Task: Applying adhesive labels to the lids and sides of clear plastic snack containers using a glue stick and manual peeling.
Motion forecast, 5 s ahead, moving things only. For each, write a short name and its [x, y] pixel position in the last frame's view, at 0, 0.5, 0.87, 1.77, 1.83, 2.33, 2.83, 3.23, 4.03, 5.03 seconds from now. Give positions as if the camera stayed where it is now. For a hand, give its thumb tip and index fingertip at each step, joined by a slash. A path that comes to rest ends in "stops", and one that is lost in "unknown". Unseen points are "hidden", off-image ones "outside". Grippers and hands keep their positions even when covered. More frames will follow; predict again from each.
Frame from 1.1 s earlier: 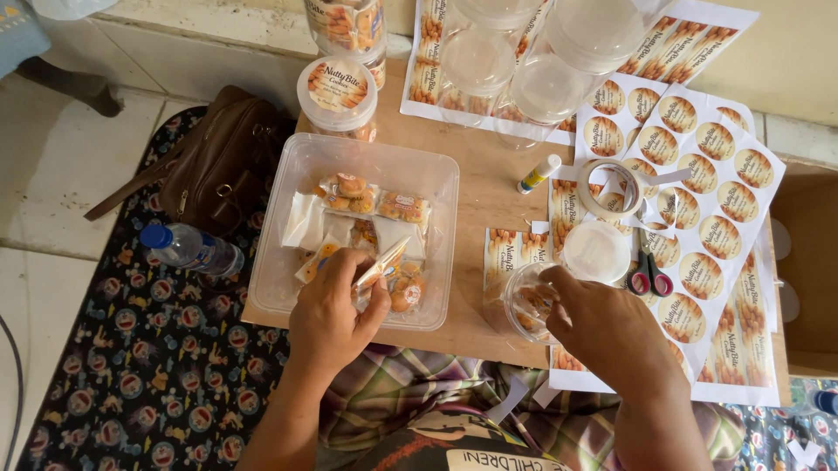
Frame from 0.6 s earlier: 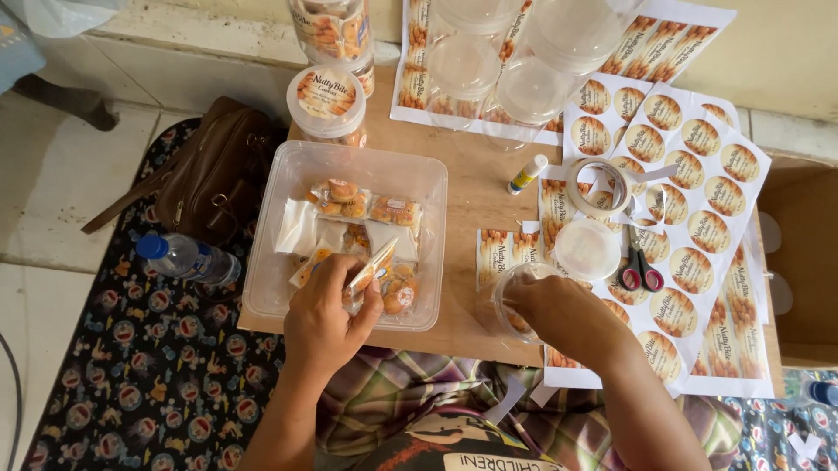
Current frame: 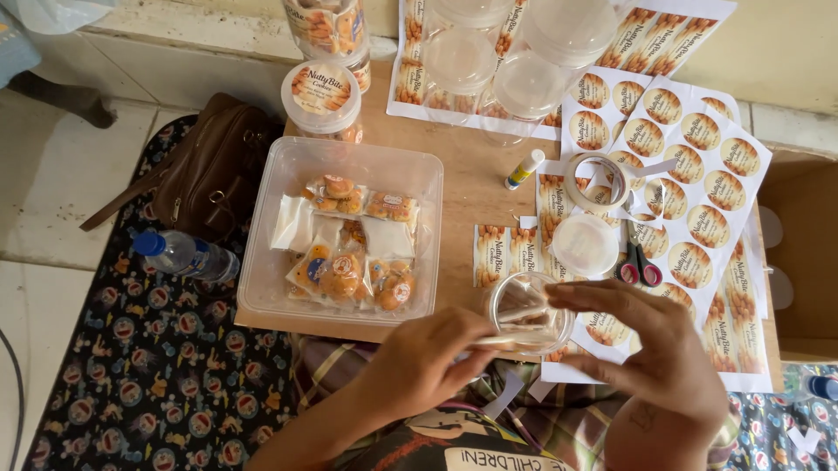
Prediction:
wrapped cookie packet: [508, 341] [350, 246] [323, 231] [333, 219] [332, 220] [343, 234] [355, 249] [346, 221] [492, 304] [552, 295]
wrapped cookie packet: hidden hidden hidden hidden hidden hidden hidden [379, 261] [658, 289] [598, 309]
left hand: [489, 352]/[487, 337] [331, 256]/[327, 242] [315, 241]/[311, 221] [368, 291]/[365, 246] [366, 287]/[364, 245] [365, 266]/[358, 265] [348, 276]/[352, 247] [373, 248]/[348, 184] [507, 329]/[487, 270] [549, 312]/[555, 262]
right hand: [562, 362]/[559, 295] [522, 327]/[518, 311] [572, 313]/[558, 294] unknown

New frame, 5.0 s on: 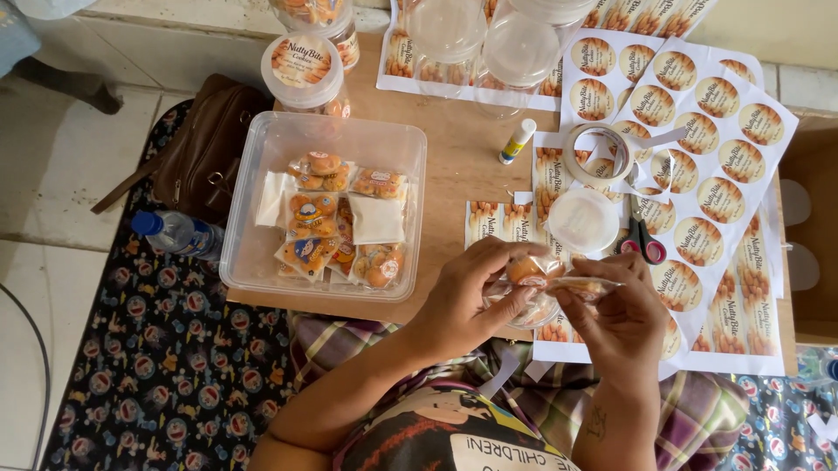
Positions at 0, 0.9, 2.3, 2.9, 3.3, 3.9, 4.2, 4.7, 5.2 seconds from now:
open clear plastic jar: [524, 290] [524, 288] [519, 287] [520, 287] [513, 310] [514, 313] [512, 314] [512, 322] [489, 245]
wrapped cookie packet: [584, 285] [537, 281] hidden hidden hidden hidden hidden hidden hidden
left hand: [528, 288]/[534, 236] [503, 297]/[513, 285] [543, 353]/[508, 303] [495, 321]/[520, 262] [517, 340]/[492, 304] [524, 344]/[499, 316] [519, 349]/[485, 322] [508, 338]/[488, 305] [506, 289]/[465, 248]
right hand: [554, 292]/[580, 258] [540, 286]/[547, 272] [565, 288]/[543, 276] [591, 285]/[574, 265] [590, 309]/[567, 311] [543, 331]/[531, 302] [542, 331]/[526, 309] [533, 337]/[510, 306] [560, 308]/[561, 275]

